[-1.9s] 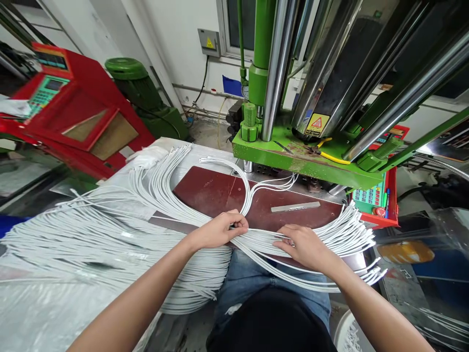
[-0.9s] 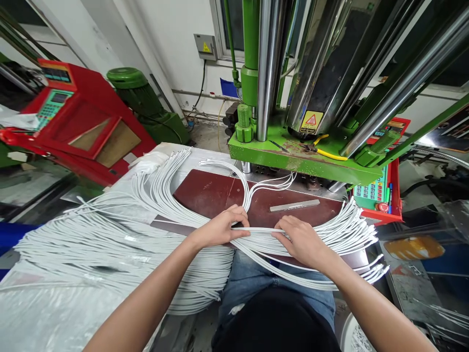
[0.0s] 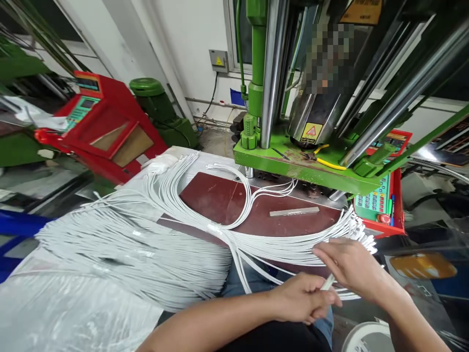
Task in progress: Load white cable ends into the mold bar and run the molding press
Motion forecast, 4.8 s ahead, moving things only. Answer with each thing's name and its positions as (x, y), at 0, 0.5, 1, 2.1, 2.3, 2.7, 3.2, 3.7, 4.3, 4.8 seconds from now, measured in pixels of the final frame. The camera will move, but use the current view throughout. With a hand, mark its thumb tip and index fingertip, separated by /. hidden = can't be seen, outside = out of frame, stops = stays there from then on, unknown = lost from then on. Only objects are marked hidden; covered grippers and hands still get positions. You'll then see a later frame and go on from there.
gray metal mold bar: (294, 211) (294, 211) (294, 211) (294, 211) (294, 211) (288, 211) (312, 199) (314, 202) (312, 202) (316, 206)
bunch of four white cables: (317, 295) (334, 271) (331, 268) (326, 266) (319, 262) (289, 242) (303, 242) (305, 240) (307, 241) (304, 244)
left hand: (342, 296)/(338, 314) (342, 272)/(345, 285) (330, 243)/(339, 252) (334, 245)/(338, 259) (323, 238)/(326, 247) (291, 214)/(291, 218) (313, 216)/(310, 224) (320, 219)/(316, 228) (322, 219)/(318, 227) (317, 215)/(312, 221)
right hand: (313, 253)/(321, 262) (347, 205)/(321, 217) (337, 218)/(308, 231) (315, 230)/(301, 222) (309, 219)/(298, 220) (291, 213)/(290, 209) (313, 195)/(304, 194) stops

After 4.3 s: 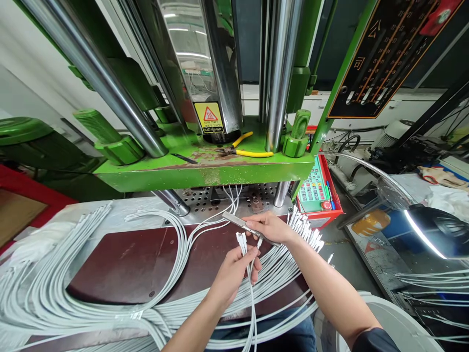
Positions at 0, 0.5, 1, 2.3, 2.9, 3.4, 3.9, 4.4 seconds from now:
left hand: (258, 245)/(258, 254) (251, 244)/(251, 250) (256, 247)/(251, 255) (248, 245)/(246, 252) (243, 244)/(242, 251) (234, 240)/(233, 246) (243, 242)/(239, 253) (243, 240)/(239, 250)

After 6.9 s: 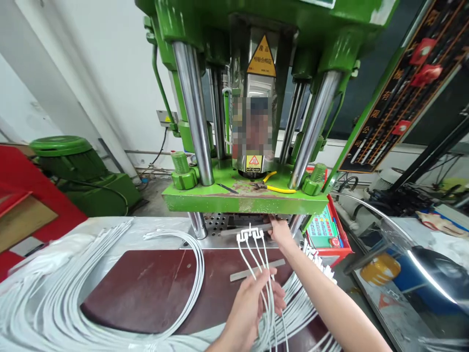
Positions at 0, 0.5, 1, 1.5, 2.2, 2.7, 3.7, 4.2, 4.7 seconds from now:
gray metal mold bar: hidden (263, 283) (265, 283) (271, 289) (292, 296) (289, 294) (259, 231) (246, 247) (246, 248)
bunch of four white cables: (277, 315) (277, 315) (277, 315) (277, 315) (277, 315) (277, 315) (277, 315) (277, 315) (271, 326)
bunch of four white cables: (260, 274) (276, 336) (278, 349) outside outside outside (184, 259) (156, 233) (192, 235)
white plastic molding sprue: (250, 233) (269, 281) (271, 289) (279, 300) outside outside hidden hidden hidden
left hand: (262, 259)/(270, 263) (249, 260)/(255, 269) (255, 265)/(261, 276) (267, 272)/(272, 283) (278, 277)/(282, 288) (274, 273)/(279, 285) unknown

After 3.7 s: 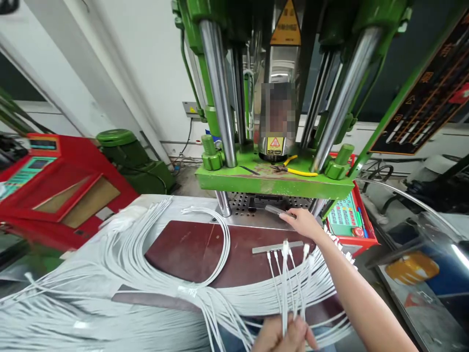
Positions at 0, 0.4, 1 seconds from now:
gray metal mold bar: (278, 212) (266, 226) (266, 227)
bunch of four white cables: (215, 229) (192, 206) (219, 210)
right hand: (281, 217)/(285, 222) (267, 229)/(271, 226) (281, 237)/(281, 232)

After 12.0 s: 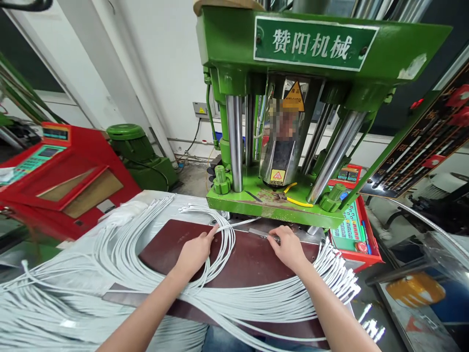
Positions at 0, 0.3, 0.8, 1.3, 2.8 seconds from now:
gray metal mold bar: (265, 235) (265, 235) (268, 247) stops
bunch of four white cables: (226, 235) (225, 234) (219, 234) (214, 238) (214, 238)
bunch of a few white cables: hidden hidden hidden (244, 295) (240, 284)
left hand: (207, 239)/(214, 226) (204, 235)/(218, 223) (218, 234)/(213, 220) (227, 331)/(226, 317) (225, 296)/(219, 299)
right hand: (271, 236)/(270, 236) (274, 239)/(269, 234) (276, 249)/(269, 245) (272, 259)/(266, 253) (251, 283)/(248, 281)

